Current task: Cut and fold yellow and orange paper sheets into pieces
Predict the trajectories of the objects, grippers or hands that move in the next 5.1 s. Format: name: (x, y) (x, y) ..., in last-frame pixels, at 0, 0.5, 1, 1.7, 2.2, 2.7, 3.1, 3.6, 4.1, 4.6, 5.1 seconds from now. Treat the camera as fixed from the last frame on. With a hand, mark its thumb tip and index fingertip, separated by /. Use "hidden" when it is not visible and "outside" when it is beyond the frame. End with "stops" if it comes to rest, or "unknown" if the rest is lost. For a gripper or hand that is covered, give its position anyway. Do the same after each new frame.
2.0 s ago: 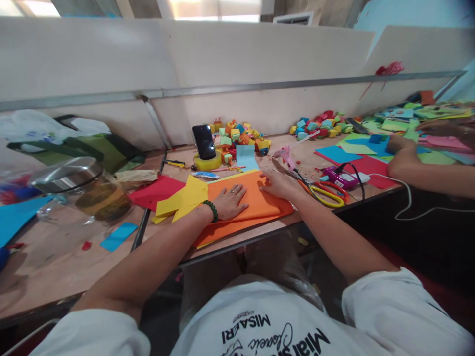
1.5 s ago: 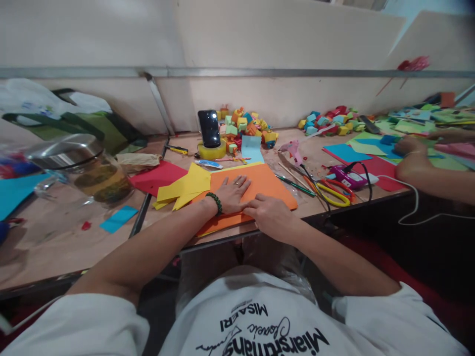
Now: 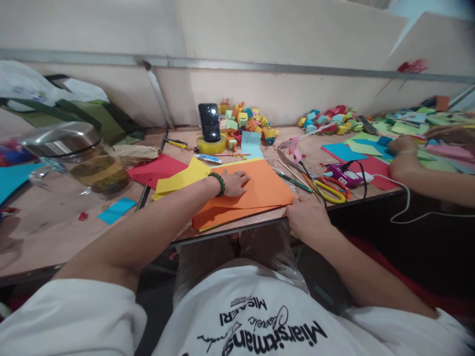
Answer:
orange paper sheet: (250, 186) (251, 183) (249, 186) (248, 185) (241, 186) (238, 189) (237, 192) (244, 172) (244, 172) (246, 180) (247, 178)
left hand: (246, 190)/(251, 179) (247, 198)/(250, 187) (233, 242)/(229, 207) (226, 241)/(222, 208) (216, 233)/(208, 216) (227, 187)/(221, 171) (226, 180)/(220, 178) (224, 160)/(222, 159) (229, 170)/(226, 163) (232, 195)/(242, 198) (221, 193)/(215, 196)
right hand: (292, 212)/(290, 217) (253, 217)/(244, 211) (252, 217)/(244, 214) (287, 210)/(275, 207) (272, 194)/(276, 190) (257, 195)/(261, 175) (256, 190)/(263, 170) (270, 169)/(267, 167) (268, 172)/(274, 154) (261, 194)/(248, 195) (293, 201)/(283, 201)

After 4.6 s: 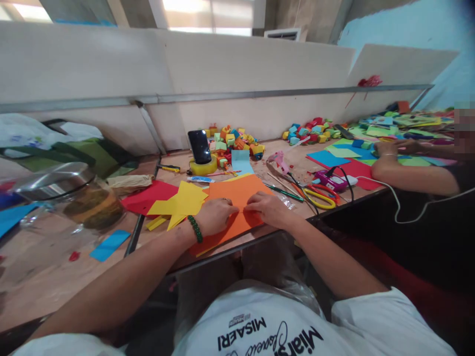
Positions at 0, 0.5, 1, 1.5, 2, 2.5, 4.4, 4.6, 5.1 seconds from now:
orange paper sheet: (240, 196) (240, 194) (241, 196) (238, 182) (237, 184) (240, 186) (241, 198) (241, 198) (234, 180)
left hand: (227, 213)/(238, 214) (216, 213)/(210, 216) (222, 193)/(215, 191) (217, 180)/(218, 175) (218, 177)/(218, 176) (219, 180)/(220, 180) (217, 187)/(214, 186) (216, 179)/(216, 179) (211, 172)/(211, 168)
right hand: (255, 208)/(243, 211) (287, 211)/(278, 212) (284, 212)/(277, 213) (264, 175)/(267, 165) (264, 175)/(264, 171) (267, 174)/(267, 178) (280, 217)/(267, 216) (281, 218)/(267, 216) (269, 181)/(272, 165)

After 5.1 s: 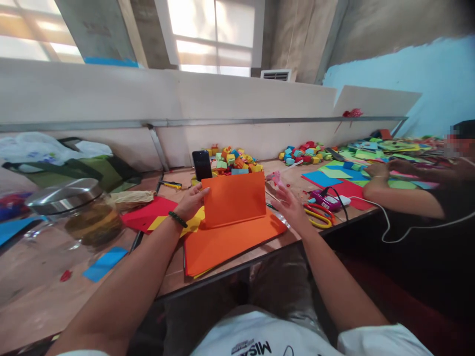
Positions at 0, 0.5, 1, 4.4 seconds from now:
left hand: (214, 190)/(213, 187) (216, 195)/(217, 192) (218, 198)/(219, 196) (204, 189)/(207, 188)
right hand: (268, 200)/(271, 185) (260, 199)/(260, 194) (261, 200)/(264, 191) (270, 196)/(271, 195)

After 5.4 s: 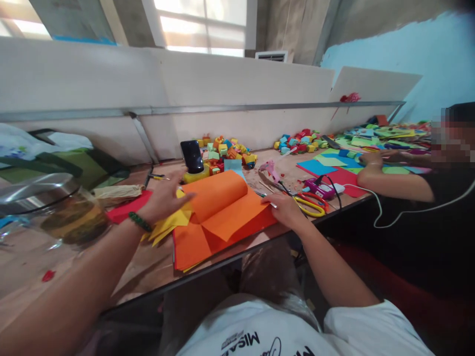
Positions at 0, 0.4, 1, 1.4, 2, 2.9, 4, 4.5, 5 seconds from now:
orange paper sheet: (222, 203) (225, 204) (232, 206) (230, 208) stops
green craft knife: hidden (277, 201) (277, 201) (277, 201) (277, 201) (271, 197) (284, 209) (285, 215) (284, 218)
right hand: (274, 205)/(260, 204) (274, 210)/(260, 209) (263, 198)/(256, 188) (240, 234)/(233, 232) (274, 223)/(264, 222) (280, 205)/(281, 205) (287, 216)/(281, 214) (291, 221)/(284, 220) (294, 222)/(286, 222)

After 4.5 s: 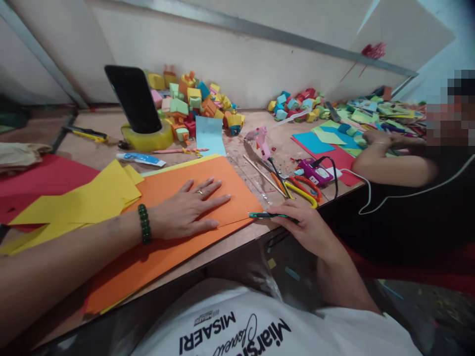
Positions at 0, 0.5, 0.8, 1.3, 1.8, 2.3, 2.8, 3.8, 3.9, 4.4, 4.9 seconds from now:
orange paper sheet: (202, 198) (198, 198) (198, 199) (197, 200) (198, 199) (192, 204) (195, 202) (199, 200) (199, 200) (195, 201) (191, 200)
green craft knife: (270, 216) (270, 218) (263, 220) (248, 226) (241, 230) (238, 232) (224, 235) (176, 251) (170, 254) (266, 181) (269, 194)
left hand: (219, 222)/(228, 198) (220, 223)/(230, 199) (221, 222)/(230, 199) (222, 223)/(232, 199) (217, 217)/(230, 194) (189, 215)/(207, 197) (192, 214)/(209, 196) unknown
right hand: (275, 216)/(266, 213) (279, 218)/(268, 215) (274, 221)/(265, 219) (264, 226)/(254, 224) (257, 231)/(247, 227) (255, 233)/(243, 230) (241, 236)/(230, 233) (195, 250)/(185, 249) (189, 255)/(180, 255) (276, 194)/(271, 186) (234, 224)/(228, 216)

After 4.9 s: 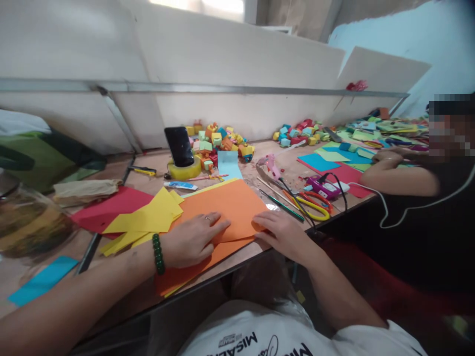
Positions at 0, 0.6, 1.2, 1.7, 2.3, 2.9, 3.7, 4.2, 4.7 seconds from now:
left hand: (214, 240)/(231, 225) (221, 240)/(230, 242) (218, 223)/(211, 232) (216, 223)/(210, 234) (219, 223)/(211, 232) (214, 231)/(207, 241) (216, 230)/(211, 241) (216, 232)/(209, 242) (218, 232)/(217, 244)
right hand: (257, 232)/(252, 226) (260, 238)/(255, 240) (238, 215)/(244, 205) (243, 202)/(244, 195) (283, 298)/(289, 308) unknown

